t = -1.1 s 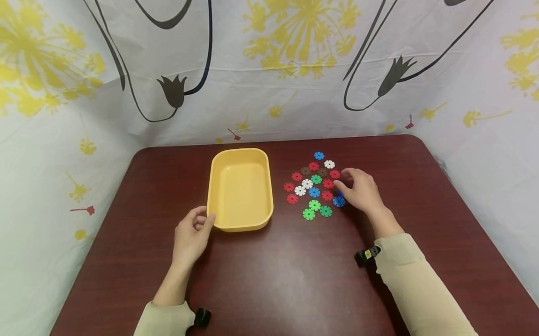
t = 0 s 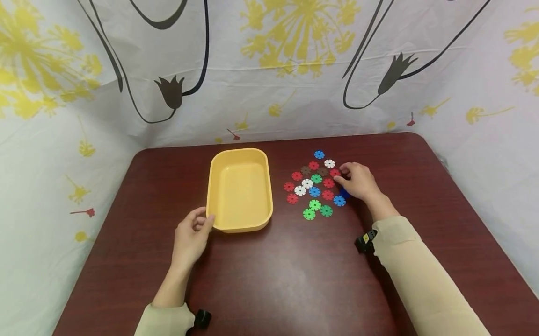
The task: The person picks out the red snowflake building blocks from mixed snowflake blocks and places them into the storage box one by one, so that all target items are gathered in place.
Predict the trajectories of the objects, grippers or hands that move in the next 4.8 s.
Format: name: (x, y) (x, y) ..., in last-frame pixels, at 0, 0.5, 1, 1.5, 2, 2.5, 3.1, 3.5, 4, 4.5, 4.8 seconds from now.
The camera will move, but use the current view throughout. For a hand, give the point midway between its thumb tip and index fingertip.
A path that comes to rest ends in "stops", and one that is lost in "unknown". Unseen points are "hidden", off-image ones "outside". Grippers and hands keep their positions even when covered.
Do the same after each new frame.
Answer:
red snowflake block: (335, 174) (334, 173) (336, 173) (337, 173) (339, 172) (339, 171) (337, 164) (329, 161) (319, 161) (307, 161) (301, 161)
right hand: (343, 174) (341, 173) (341, 174) (342, 174) (342, 172) (342, 173) (339, 165) (331, 162) (321, 162) (309, 162) (303, 162)

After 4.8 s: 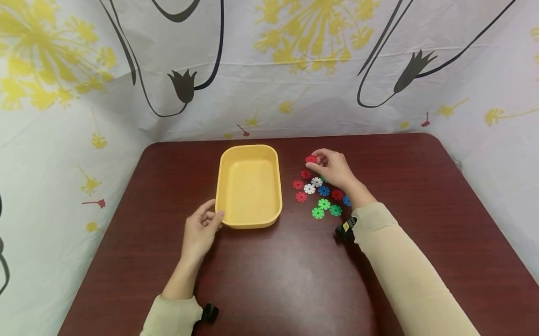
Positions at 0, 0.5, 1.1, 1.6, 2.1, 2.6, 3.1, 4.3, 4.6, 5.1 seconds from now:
red snowflake block: (312, 160) (302, 159) (290, 157) (283, 156) (272, 153) (264, 153) (257, 153) (238, 156) (236, 156) (237, 151)
right hand: (313, 161) (304, 160) (292, 158) (284, 157) (274, 155) (266, 154) (259, 155) (241, 157) (238, 158) (239, 153)

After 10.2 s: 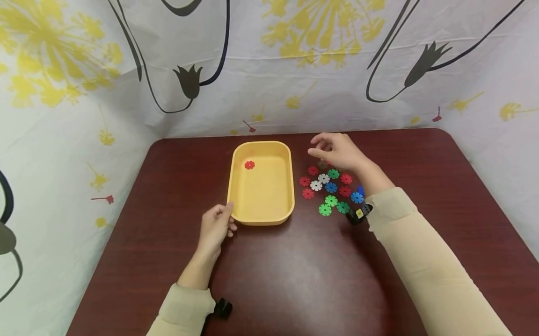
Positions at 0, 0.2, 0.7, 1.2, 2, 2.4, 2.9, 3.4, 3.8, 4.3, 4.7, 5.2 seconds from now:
right hand: (315, 147) (321, 151) (338, 155) (347, 162) (350, 169) (351, 175) stops

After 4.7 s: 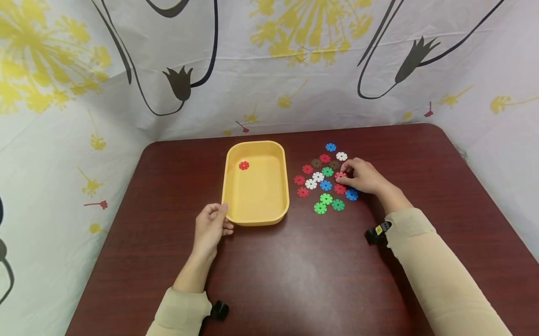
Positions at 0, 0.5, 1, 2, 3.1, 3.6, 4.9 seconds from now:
red snowflake block: (340, 175) (345, 174) (344, 169) (326, 153) (296, 149) (285, 151) (260, 154)
right hand: (345, 177) (347, 175) (347, 170) (328, 154) (298, 151) (287, 153) (260, 155)

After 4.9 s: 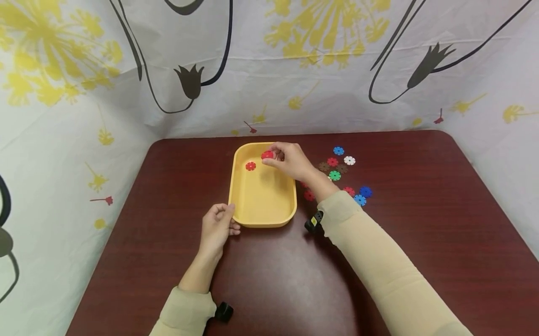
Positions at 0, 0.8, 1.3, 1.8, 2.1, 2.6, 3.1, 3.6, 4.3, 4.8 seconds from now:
red snowflake block: (269, 155) (251, 147) (248, 144) (244, 138) (243, 147) (249, 154) (250, 162) (252, 169) (254, 175) (252, 177)
right hand: (269, 156) (253, 149) (248, 148) (246, 142) (245, 149) (251, 157) (253, 166) (254, 174) (256, 178) (252, 156)

